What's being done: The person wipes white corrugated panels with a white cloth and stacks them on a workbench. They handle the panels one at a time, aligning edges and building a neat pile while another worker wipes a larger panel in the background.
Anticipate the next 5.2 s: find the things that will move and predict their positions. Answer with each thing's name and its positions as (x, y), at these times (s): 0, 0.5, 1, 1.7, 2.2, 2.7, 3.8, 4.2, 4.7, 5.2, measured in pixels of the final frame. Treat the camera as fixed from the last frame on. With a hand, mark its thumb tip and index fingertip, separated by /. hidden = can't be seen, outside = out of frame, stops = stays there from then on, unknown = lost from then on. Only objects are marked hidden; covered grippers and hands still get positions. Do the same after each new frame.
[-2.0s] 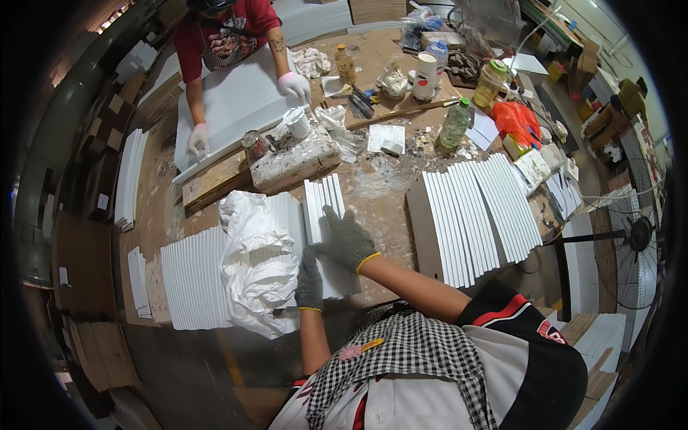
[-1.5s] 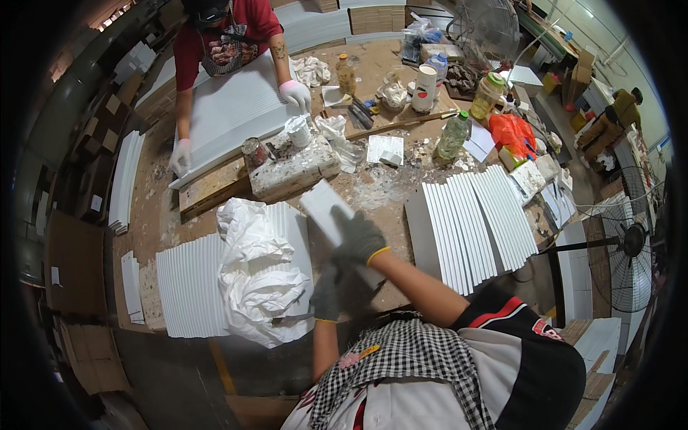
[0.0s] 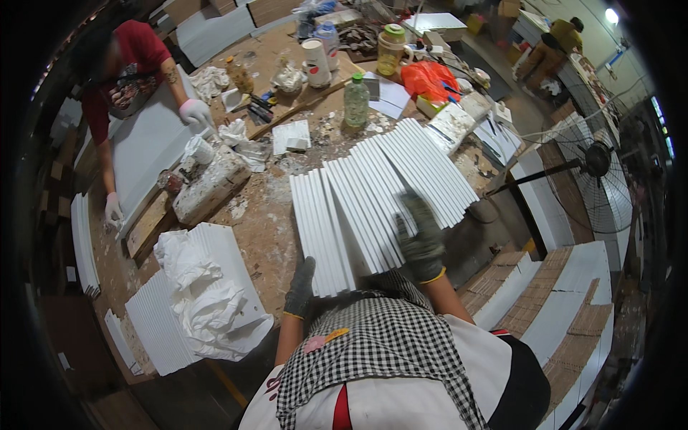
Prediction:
crumpled white cloth: (204, 296) (204, 296) (204, 296) (197, 292) (150, 346) (158, 347) stops
bunch of white panels: (231, 269) (231, 269) (231, 269) (231, 269) (231, 269) (228, 262) (281, 244) (300, 238) (297, 246) (297, 246)
bunch of white panels: hidden hidden hidden (215, 280) (215, 280) (215, 280) (215, 280) (215, 280) (215, 276) (232, 265)
left hand: (314, 254)/(312, 242) (333, 249)/(338, 251) (330, 247)/(334, 241) (210, 330)/(198, 317) (142, 348)/(132, 333) (224, 306)/(211, 290) (300, 263)/(264, 240) (302, 262)/(293, 240) (202, 321)/(188, 310) (222, 318)/(213, 308)
right hand: (400, 216)/(407, 197) (447, 217)/(461, 209) (431, 234)/(437, 224) (387, 232)/(371, 215) (218, 293)/(221, 250) (225, 286)/(232, 245) (303, 254)/(308, 246) (301, 246)/(312, 221) (200, 303)/(194, 266) (221, 292)/(222, 248)

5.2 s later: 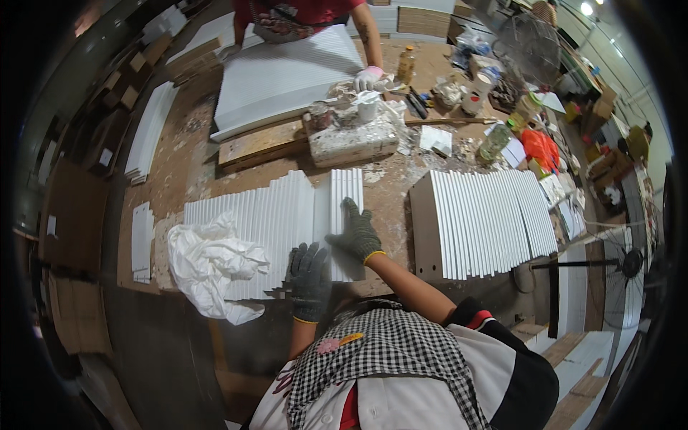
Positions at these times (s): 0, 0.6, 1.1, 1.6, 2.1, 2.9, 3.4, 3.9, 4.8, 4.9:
bunch of white panels: (345, 220) (347, 221) (360, 226) (379, 224) (414, 226) stops
bunch of white panels: (297, 224) (297, 224) (297, 224) (297, 224) (297, 224) (297, 223) (309, 218) (322, 226) (333, 233) (333, 235)
left hand: (326, 264)/(323, 250) (342, 238)/(319, 230) (348, 236)/(352, 234) (388, 242)/(358, 215) (405, 256)/(407, 234) (269, 254)/(259, 241) (304, 263)/(293, 253) (307, 257)/(294, 245) (299, 249)/(299, 242) (305, 250)/(310, 245)
right hand: (329, 239)/(350, 200) (359, 228)/(374, 211) (381, 231)/(379, 217) (392, 239)/(396, 223) (401, 229)/(421, 209) (283, 245)/(289, 208) (289, 241)/(312, 198) (312, 230)/(334, 197) (343, 233)/(351, 206) (350, 234)/(356, 211)

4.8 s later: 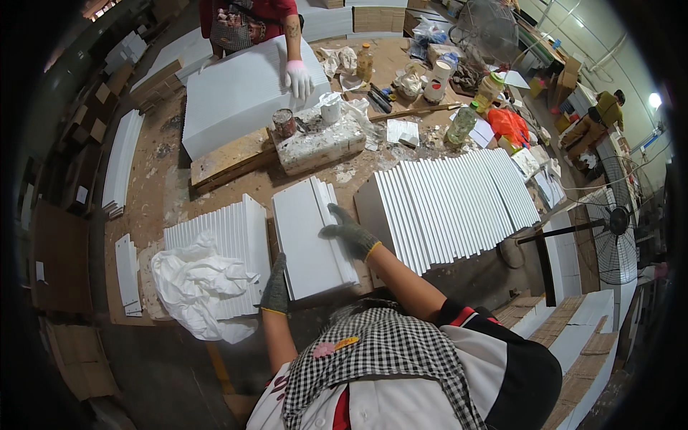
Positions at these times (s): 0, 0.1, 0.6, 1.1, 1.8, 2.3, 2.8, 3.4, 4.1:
crumpled white cloth: (201, 286) (201, 286) (201, 286) (201, 286) (201, 286) (201, 286) (194, 291) (157, 270) (155, 271)
bunch of white panels: (313, 238) (314, 240) (319, 235) (353, 228) (363, 234) stops
left hand: (282, 259)/(281, 252) (288, 259)/(293, 254) (330, 254)/(292, 238) (358, 257)/(338, 236) (344, 179)/(354, 173) (345, 183)/(343, 177) (233, 288)/(222, 277) (165, 260)/(158, 249) (243, 277)/(235, 260)
right hand: (323, 236)/(326, 208) (330, 236)/(333, 213) (336, 245)/(341, 232) (363, 228)/(367, 218) (428, 287)/(412, 284) (403, 273)/(388, 270) (338, 306)/(333, 290) (235, 280)/(249, 240) (253, 273)/(268, 232)

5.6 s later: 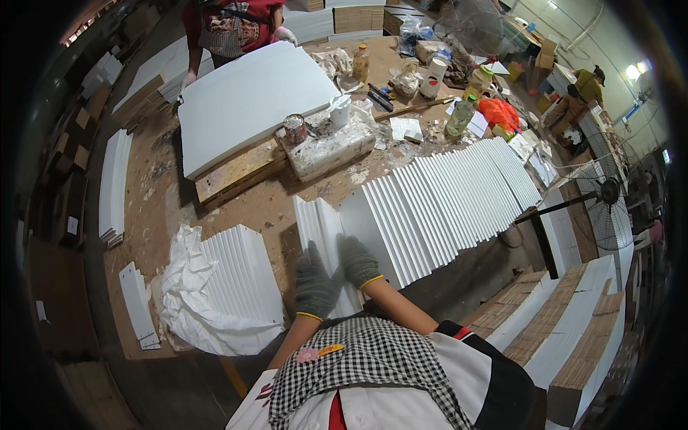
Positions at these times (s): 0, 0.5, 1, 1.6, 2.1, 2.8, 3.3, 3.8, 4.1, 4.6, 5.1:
crumpled white cloth: (197, 299) (197, 299) (197, 299) (197, 299) (197, 299) (197, 299) (197, 299) (197, 299) (197, 299) (197, 299) (168, 291)
bunch of white panels: (326, 254) (344, 246) (351, 246) stops
bunch of white panels: (256, 276) (256, 276) (256, 276) (259, 278) (268, 269) (287, 268) (287, 270) (301, 265) (315, 260) stops
left hand: (339, 270)/(307, 242) (356, 274)/(340, 253) (257, 294)/(235, 281) (218, 302)/(207, 292) (266, 304)/(243, 286) (261, 298)/(242, 287) (278, 284)/(265, 274) (320, 283)/(276, 262) (330, 289)/(297, 269) (295, 296)/(277, 275) (179, 311)/(166, 304)
right hand: (342, 250)/(342, 242) (349, 231)/(369, 204) (263, 268)/(266, 236) (240, 303)/(237, 257) (256, 282)/(265, 238) (277, 266)/(288, 225) (297, 258)/(295, 247) (308, 251)/(308, 234) (320, 237)/(330, 215) (313, 239)/(317, 218) (217, 298)/(216, 261)

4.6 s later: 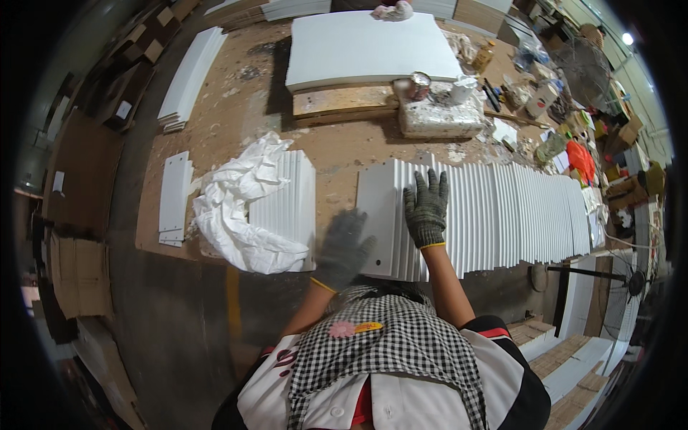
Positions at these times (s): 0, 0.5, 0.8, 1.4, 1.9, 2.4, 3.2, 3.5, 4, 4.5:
crumpled white cloth: (234, 207) (221, 190) (220, 199) stops
bunch of white panels: (298, 206) (295, 210) (305, 208) (327, 210) (322, 208) (341, 202) (362, 215) stops
bunch of white panels: (272, 206) (272, 206) (272, 206) (272, 206) (272, 206) (272, 206) (303, 208) (301, 204) (291, 197) (304, 211)
left hand: (368, 240)/(359, 213) (224, 215)/(211, 204) (262, 221)/(254, 205) (292, 224)/(291, 206) (301, 222)/(290, 197) (347, 229)/(327, 202) (330, 253)/(324, 228) (311, 250)/(307, 234) (276, 244)/(276, 231) (286, 215)/(290, 207)
right hand: (405, 192)/(416, 175) (279, 214)/(294, 177) (290, 214)/(309, 172) (332, 210)/(354, 180) (340, 209)/(346, 184) (355, 216)/(356, 201) (320, 230)/(329, 209) (301, 212)/(327, 190) (285, 221)/(308, 182) (317, 221)/(323, 214)

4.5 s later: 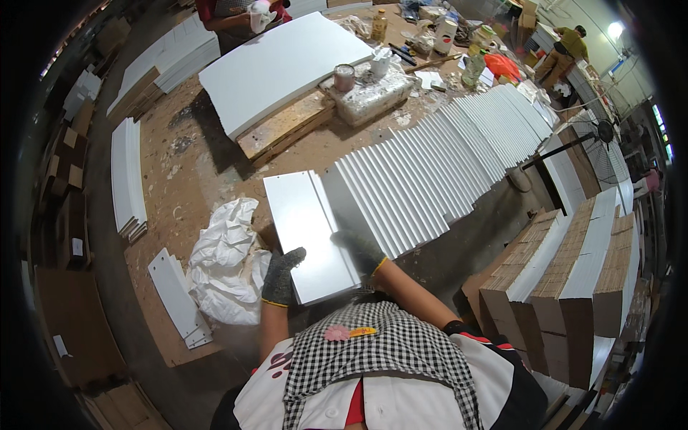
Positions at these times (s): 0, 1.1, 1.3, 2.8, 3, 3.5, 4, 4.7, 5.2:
bunch of white panels: (414, 185) (414, 185) (414, 185) (414, 185) (414, 185) (414, 185) (408, 186) (424, 171) (424, 171)
bunch of white panels: (391, 197) (391, 197) (391, 197) (391, 197) (391, 197) (391, 197) (381, 205) (393, 201) (393, 201)
bunch of white panels: (365, 211) (365, 211) (365, 211) (365, 211) (353, 222) (347, 222) (354, 233) stops
bunch of white panels: (311, 236) (320, 222) (320, 219) (321, 235) (326, 233) (314, 239) (327, 253) stops
left hand: (298, 249)/(295, 241) (320, 247)/(309, 235) (327, 258)/(317, 246) (259, 204)/(248, 174) (313, 185)/(314, 168) (310, 181)/(309, 166) (380, 149)/(374, 146) (414, 139)/(409, 136) (434, 122)/(426, 115)
right hand: (329, 237)/(328, 229) (315, 226)/(325, 190) (308, 232)/(322, 192) (370, 277)/(395, 262) (362, 278)/(385, 265) (361, 272)/(383, 265) (417, 232)/(431, 241) (442, 216)/(460, 218) (472, 221)/(477, 201)

